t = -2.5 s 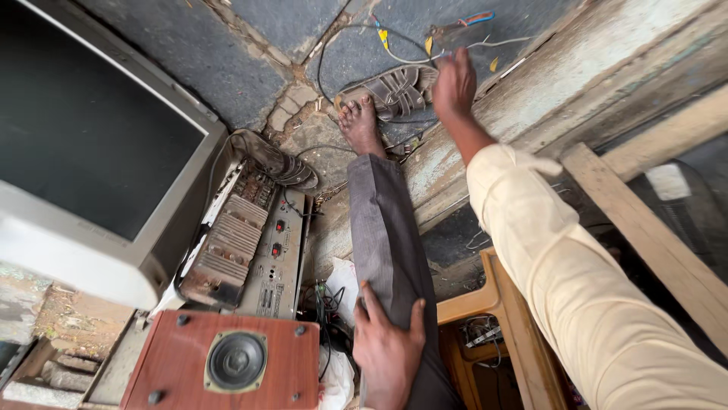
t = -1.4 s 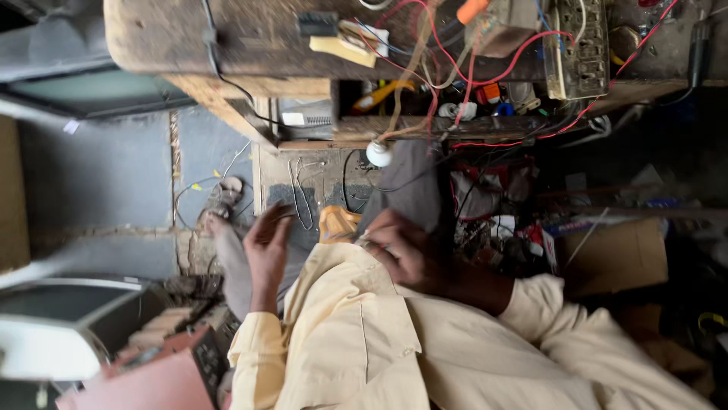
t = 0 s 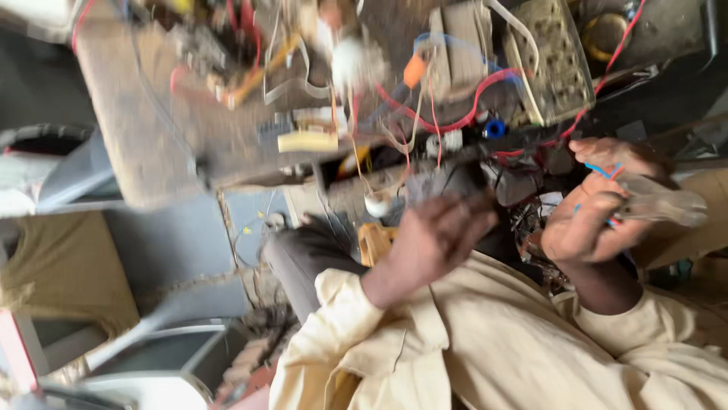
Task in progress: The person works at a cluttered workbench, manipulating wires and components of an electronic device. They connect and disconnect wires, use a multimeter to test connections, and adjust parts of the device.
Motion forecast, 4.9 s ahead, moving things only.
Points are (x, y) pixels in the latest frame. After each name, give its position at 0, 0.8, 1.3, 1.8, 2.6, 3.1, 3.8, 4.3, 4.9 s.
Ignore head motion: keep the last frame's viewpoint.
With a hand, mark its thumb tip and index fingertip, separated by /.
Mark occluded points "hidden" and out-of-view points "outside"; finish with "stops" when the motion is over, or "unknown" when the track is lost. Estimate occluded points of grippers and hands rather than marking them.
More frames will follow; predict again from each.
pliers with blue and orange handles: (639, 198) (663, 149) (662, 94) (637, 91) (616, 77) (531, 24) (522, 23) (517, 18) outside
thin blue wire: (457, 46) (457, 46) hidden hidden outside outside outside (442, 17) (409, 11)
left hand: (485, 226)/(487, 208) (456, 62)/outside outside outside outside (495, 1)/outside (501, 12)/outside (510, 9)/outside (499, 4)/(457, 33)
right hand: (601, 192)/(627, 168) (635, 136)/(641, 128) (628, 87)/(634, 80) (610, 91)/(615, 85) (609, 73)/(613, 54) (533, 32)/outside (526, 35)/(541, 11) (527, 35)/(539, 19) (549, 5)/outside

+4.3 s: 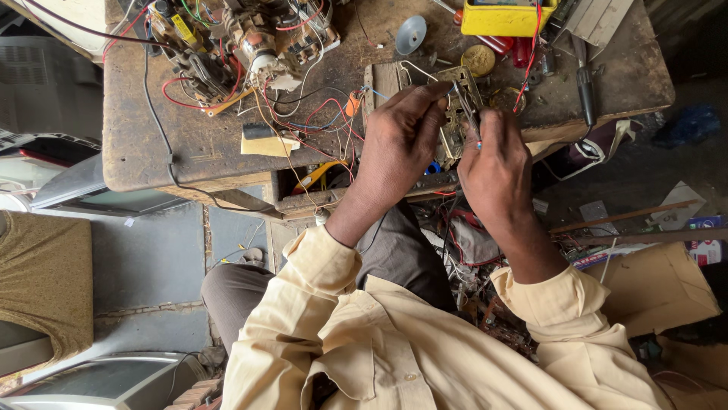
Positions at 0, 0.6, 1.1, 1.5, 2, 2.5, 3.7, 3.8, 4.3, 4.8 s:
pliers with blue and orange handles: (469, 113) (498, 91) (554, 87) (603, 84) (609, 89) (467, 110) (463, 123) (489, 96) hidden hidden
thin blue wire: (381, 95) (363, 84) (427, 85) (387, 78) (388, 82) (384, 84) (376, 80) (380, 77) (399, 66) (419, 55)
left hand: (444, 104)/(451, 82) (443, 98)/(407, 110) (423, 99)/(423, 86) (432, 101)/(434, 85) (433, 100)/(435, 85) (434, 104)/(435, 89) (457, 123)/(425, 107) (444, 101)/(409, 112) (422, 92)/(420, 80) (411, 67)/(414, 50)
right hand: (470, 127)/(480, 117) (488, 109)/(494, 103) unknown

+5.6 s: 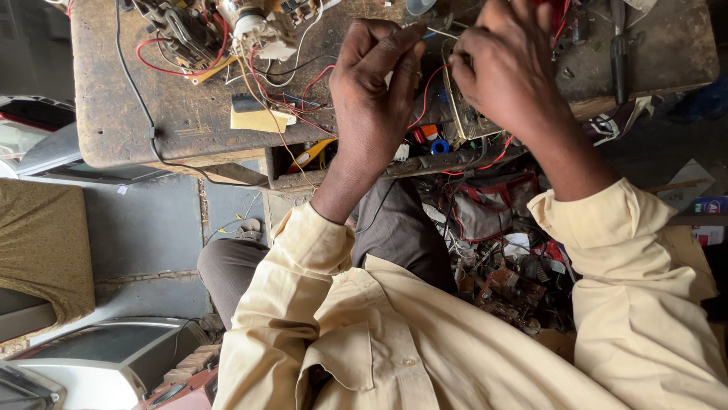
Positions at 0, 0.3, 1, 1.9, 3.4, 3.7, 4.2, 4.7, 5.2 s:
thin blue wire: (428, 35) (408, 37) (368, 41) stops
thin white wire: (445, 34) (441, 41) hidden (428, 53) (388, 41) (386, 41) (391, 36) (395, 42) (393, 44)
left hand: (420, 48)/(418, 29) (429, 50)/(430, 37) (440, 65)/(445, 53) (441, 72)/(446, 56) (440, 76)/(449, 61) (443, 78)/(452, 63) (436, 84)/(457, 60) (449, 82)/(461, 61) (443, 82)/(458, 58)
right hand: (464, 61)/(473, 57) (469, 65)/(474, 64) (474, 66)/(474, 51) (471, 72)/(476, 66) (470, 69)/(472, 59) (463, 69)/(467, 69) (467, 70)/(465, 69) (469, 75)/(475, 69) (479, 73)/(487, 56)

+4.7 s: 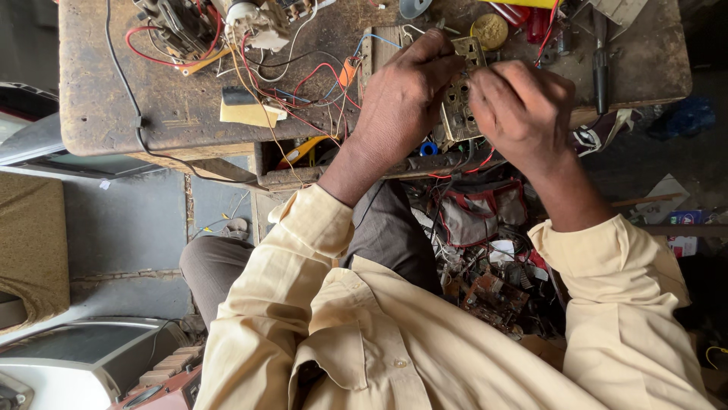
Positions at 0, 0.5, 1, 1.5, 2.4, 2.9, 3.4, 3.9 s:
thin blue wire: (380, 38) (378, 37) (369, 31) (352, 41) hidden hidden hidden hidden
thin white wire: (412, 28) (410, 28) (462, 33) hidden hidden hidden outside hidden
left hand: (453, 82)/(465, 62) (447, 82)/(463, 59) (450, 63)/(463, 40) (426, 49)/(452, 29) (432, 33)/(442, 29) (443, 23)/(439, 7) outside (454, 5)/outside
right hand: (472, 77)/(478, 71) (482, 75)/(491, 59) (484, 58)/(477, 67) (480, 32)/(476, 18) (462, 6)/outside (462, 2)/outside (463, 13)/outside outside

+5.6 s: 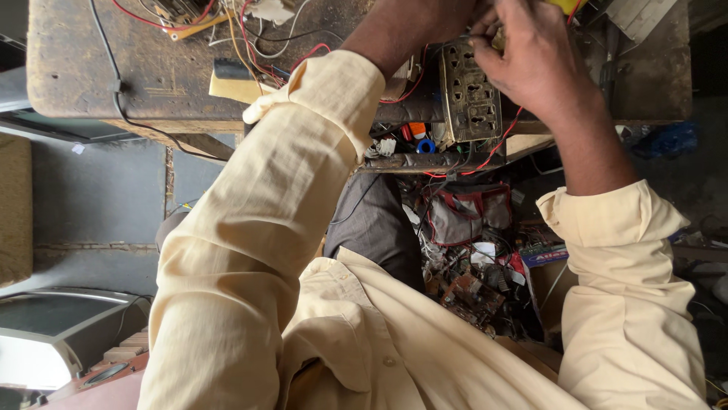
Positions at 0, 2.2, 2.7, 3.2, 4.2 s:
red multimeter probe lead: (512, 123) (494, 140) (502, 122) (560, 70) (560, 70)
right hand: (481, 38)/(488, 10) (459, 60)/(462, 55) (493, 41)/(488, 35) (506, 95)/(549, 65) (456, 122)/(517, 94)

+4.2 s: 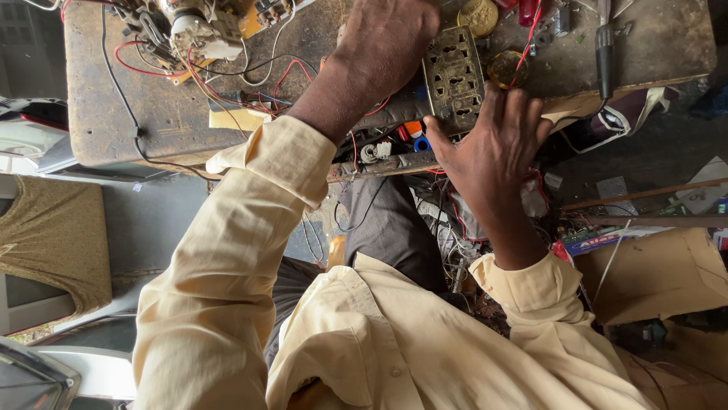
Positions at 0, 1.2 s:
left hand: (409, 24)/(412, 20) (425, 29)/(429, 18)

